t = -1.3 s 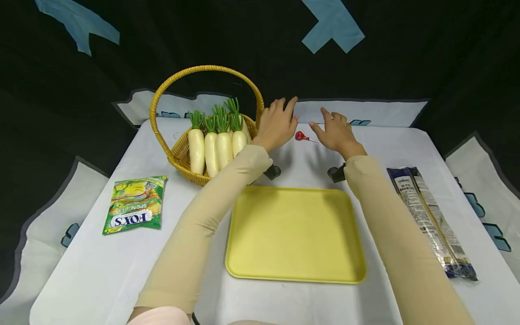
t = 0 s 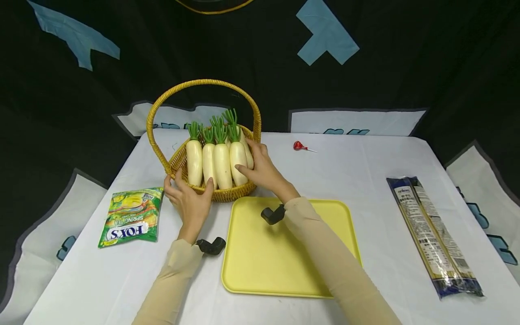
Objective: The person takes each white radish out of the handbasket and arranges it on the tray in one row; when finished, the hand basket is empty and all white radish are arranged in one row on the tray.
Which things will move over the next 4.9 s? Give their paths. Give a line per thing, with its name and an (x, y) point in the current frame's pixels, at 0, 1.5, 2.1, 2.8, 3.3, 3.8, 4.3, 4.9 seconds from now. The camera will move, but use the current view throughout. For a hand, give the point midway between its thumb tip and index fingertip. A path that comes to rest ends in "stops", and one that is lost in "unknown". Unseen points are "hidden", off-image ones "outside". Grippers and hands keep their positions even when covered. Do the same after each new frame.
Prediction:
right hand: (236, 152) (227, 156) (225, 157) (224, 157) (225, 152) (225, 152) (230, 145) (237, 146)

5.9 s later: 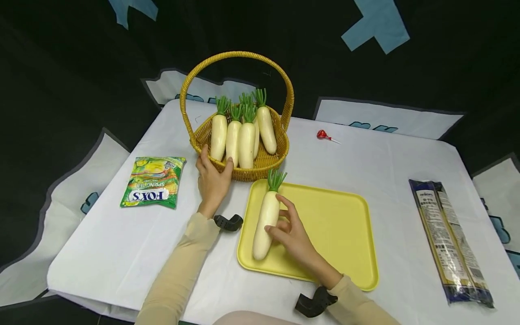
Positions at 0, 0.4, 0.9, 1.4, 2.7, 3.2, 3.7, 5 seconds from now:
white radish with green top: (266, 223) (258, 230) stops
right hand: (266, 209) (254, 215) (248, 213) (247, 213) (254, 164) (249, 144) (249, 140) (243, 142)

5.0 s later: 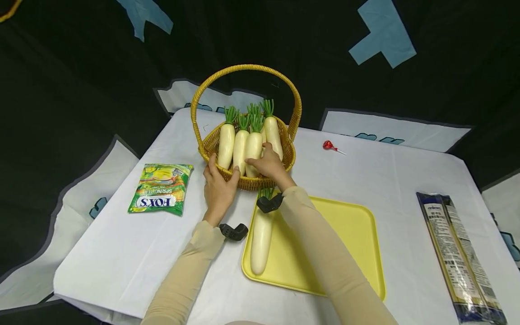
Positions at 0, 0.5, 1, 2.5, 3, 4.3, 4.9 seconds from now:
white radish with green top: (253, 153) (254, 153) (254, 152) (289, 190) (285, 235) (285, 243) (286, 244)
right hand: (250, 150) (250, 151) (250, 150) (284, 184) (281, 225) (278, 228) (278, 181)

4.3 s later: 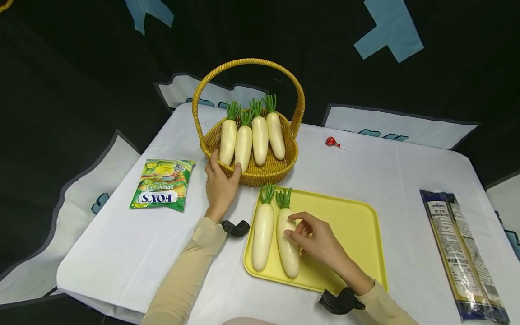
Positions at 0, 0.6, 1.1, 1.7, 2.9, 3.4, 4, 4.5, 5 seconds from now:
right hand: (280, 225) (281, 179) (266, 137) (262, 127) (265, 133) stops

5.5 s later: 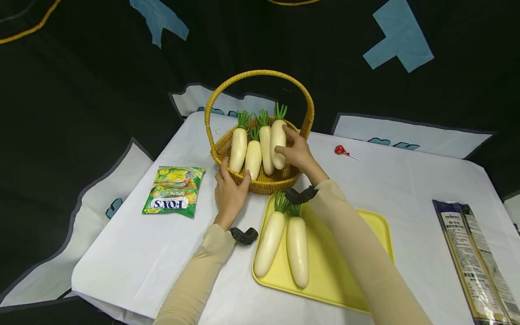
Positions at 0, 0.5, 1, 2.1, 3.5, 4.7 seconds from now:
white radish with green top: (279, 144) (279, 151) (307, 176) (319, 251) (318, 253) (318, 258)
right hand: (273, 136) (279, 144) (308, 169) (315, 242) (308, 244) (282, 148)

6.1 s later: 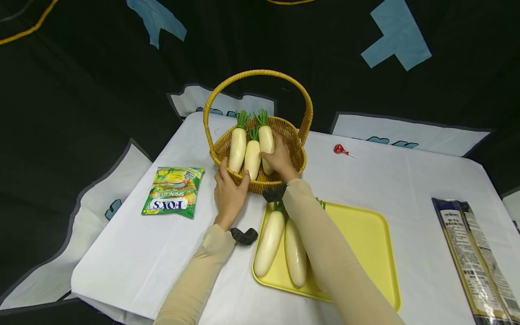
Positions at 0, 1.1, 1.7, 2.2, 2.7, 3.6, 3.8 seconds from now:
white radish with green top: (266, 147) (266, 148) (265, 143) (277, 146) (320, 187) (339, 251) (336, 251)
right hand: (261, 141) (260, 141) (260, 136) (276, 140) (318, 178) (334, 238) (332, 239)

